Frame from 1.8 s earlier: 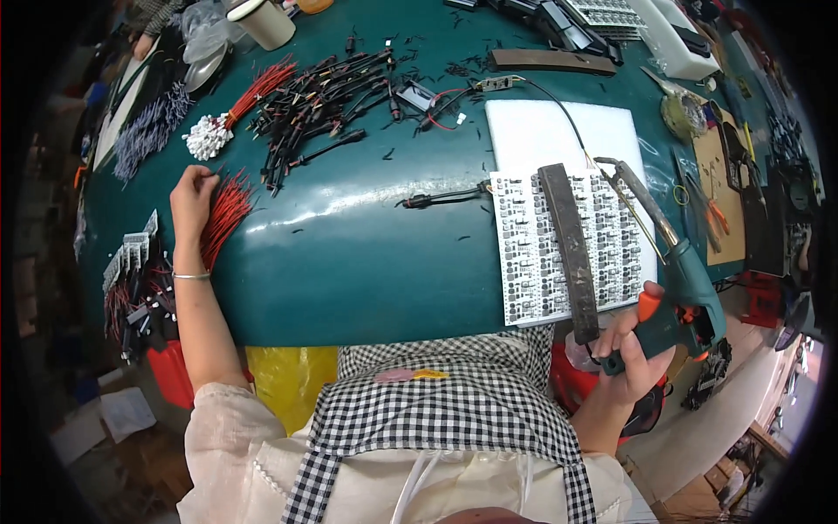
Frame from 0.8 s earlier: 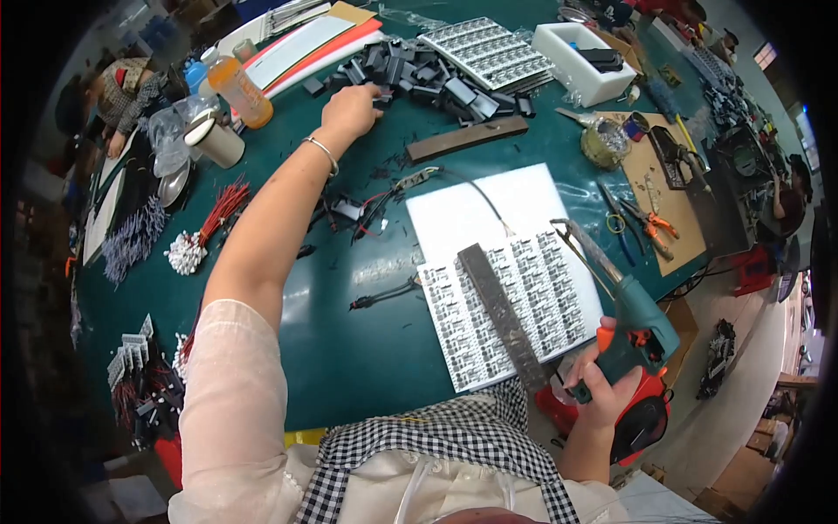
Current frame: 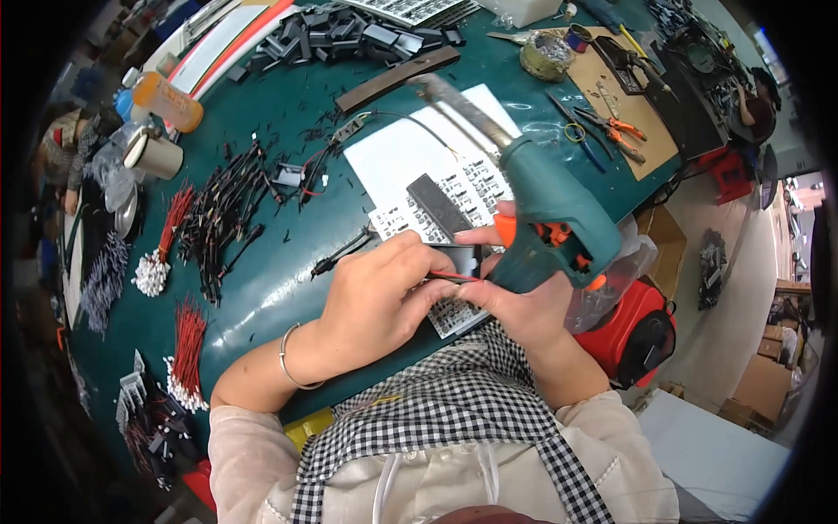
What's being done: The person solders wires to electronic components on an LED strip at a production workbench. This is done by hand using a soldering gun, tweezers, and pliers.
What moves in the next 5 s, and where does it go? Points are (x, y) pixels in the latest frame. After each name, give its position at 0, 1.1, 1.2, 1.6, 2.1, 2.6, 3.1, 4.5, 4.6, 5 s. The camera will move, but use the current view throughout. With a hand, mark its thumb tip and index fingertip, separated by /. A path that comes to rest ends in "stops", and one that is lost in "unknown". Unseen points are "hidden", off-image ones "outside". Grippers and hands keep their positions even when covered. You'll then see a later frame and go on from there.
green soldering gun: (543, 194) (590, 189) (590, 186) (580, 190) (542, 206) (549, 229) (531, 248) (503, 236) (502, 237) (506, 230)
red and black wire with white plug: (452, 276) (462, 269) (466, 272) (450, 279) (458, 292) (371, 248) (373, 221) (355, 223) stops
small black rectangular housing: (453, 261) (506, 264) (506, 265) (491, 277) (478, 284) (361, 299) (335, 283) stops
left hand: (443, 290)/(445, 274) (440, 285)/(445, 275) (442, 293)/(445, 283) (446, 296)/(453, 264) (465, 303)/(463, 293) (386, 244)/(382, 242) (367, 223)/(360, 226) (373, 219)/(365, 228) unknown
right hand: (454, 299)/(496, 204) (550, 269)/(556, 197) (549, 270)/(557, 198) (532, 278)/(545, 202) (487, 302)/(512, 221) (521, 310)/(531, 242) (537, 324)/(526, 259) (484, 315)/(505, 273) (483, 317)/(505, 273) (489, 311)/(506, 273)

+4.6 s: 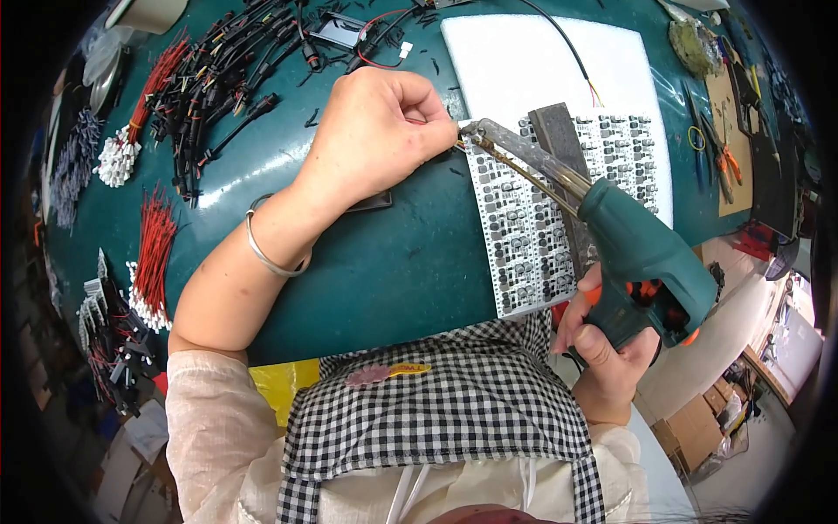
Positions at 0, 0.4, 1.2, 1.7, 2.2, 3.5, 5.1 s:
green soldering gun: (626, 233) (634, 229) (658, 233) (642, 240) (646, 240) (681, 242) (637, 246)
red and black wire with white plug: (422, 121) (423, 121) (426, 120) (422, 124) (426, 121) (437, 106) (428, 121)
right hand: (580, 332)/(598, 267) (589, 328)/(599, 266) (606, 332)/(622, 254) (596, 333)/(604, 266) (599, 328)/(610, 267) (627, 329)/(633, 254) (580, 344)/(602, 270)

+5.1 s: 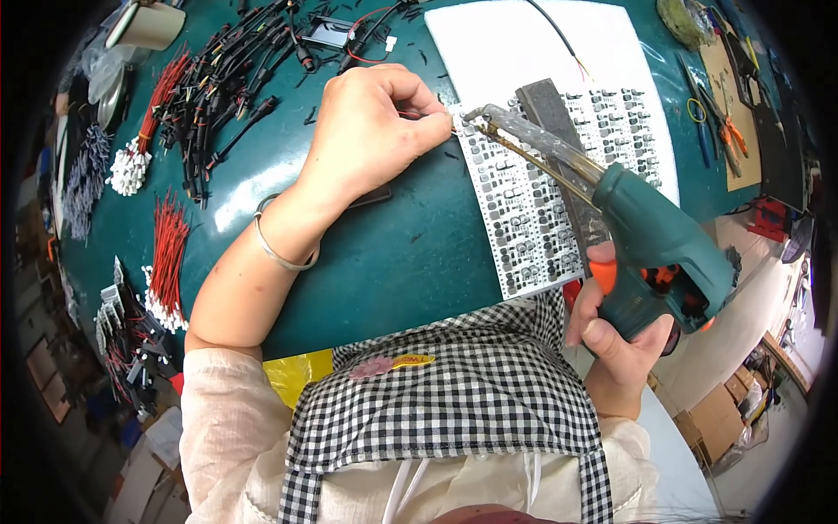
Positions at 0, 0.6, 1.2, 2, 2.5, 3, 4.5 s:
green soldering gun: (639, 220) (619, 215) (624, 210) (698, 206) (667, 218) (686, 226) (669, 153)
red and black wire with white plug: (422, 113) (418, 119) (418, 119) (422, 120) (418, 122) (364, 130) (367, 137)
left hand: (440, 123)/(432, 117) (434, 119)/(429, 122) (432, 120)/(428, 121) (437, 122)/(431, 121) (433, 124)/(432, 118) (341, 128)/(342, 118) (513, 264)/(513, 272)
right hand: (585, 324)/(607, 249) (566, 312)/(593, 249) (568, 311)/(604, 239) (635, 299)/(647, 222) (614, 314)/(628, 226) (629, 311)/(647, 230) (551, 266)/(612, 175)

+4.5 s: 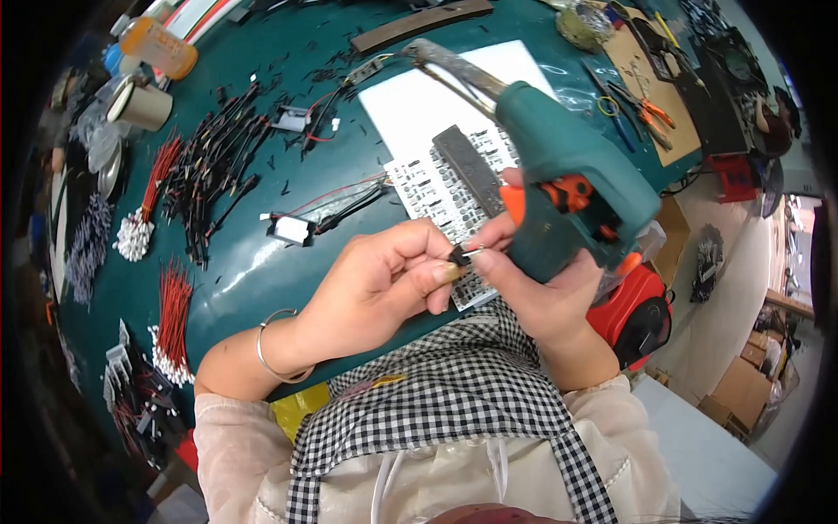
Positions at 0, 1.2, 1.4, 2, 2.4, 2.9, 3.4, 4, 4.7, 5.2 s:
green soldering gun: (550, 147) (558, 154) (553, 154) (564, 181) (549, 167) (523, 174) (599, 238) (551, 237) (593, 211) (577, 230)
black connector cable: (457, 257) (462, 264) (459, 268) (453, 261) (460, 267) (435, 255) (389, 186) stops
left hand: (448, 269)/(450, 276) (448, 273)/(451, 263) (460, 284)/(444, 272) (460, 273)/(438, 269) (465, 274)/(448, 275) (434, 266)/(415, 259) (396, 200)/(375, 201) (397, 202)/(373, 206) (399, 206)/(371, 213) (396, 204)/(372, 204)
right hand: (480, 264)/(508, 180) (484, 271)/(512, 188) (481, 270)/(512, 186) (477, 275)/(513, 200) (490, 263)/(502, 236) (479, 261)/(507, 195) (574, 323)/(573, 252) (530, 324)/(543, 265) (563, 309)/(569, 244) (557, 315)/(566, 254)

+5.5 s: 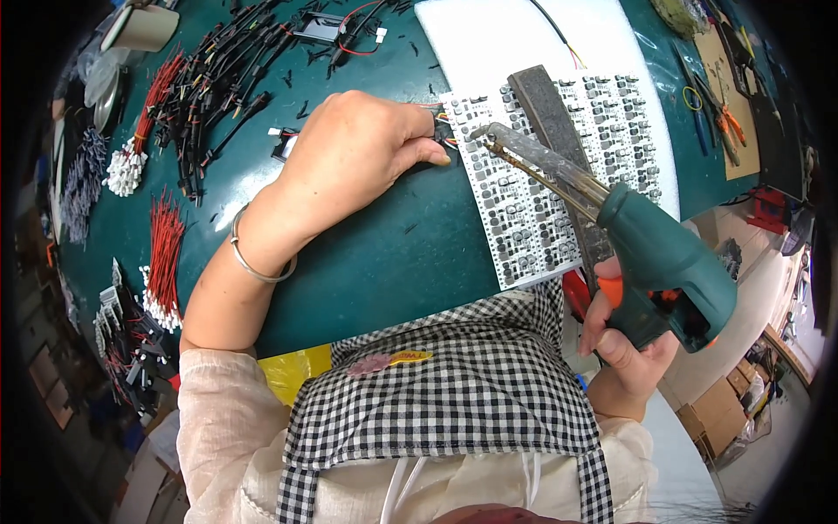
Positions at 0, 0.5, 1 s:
left hand: (441, 154)/(414, 146) (433, 139)/(410, 130) (429, 140)/(408, 131)

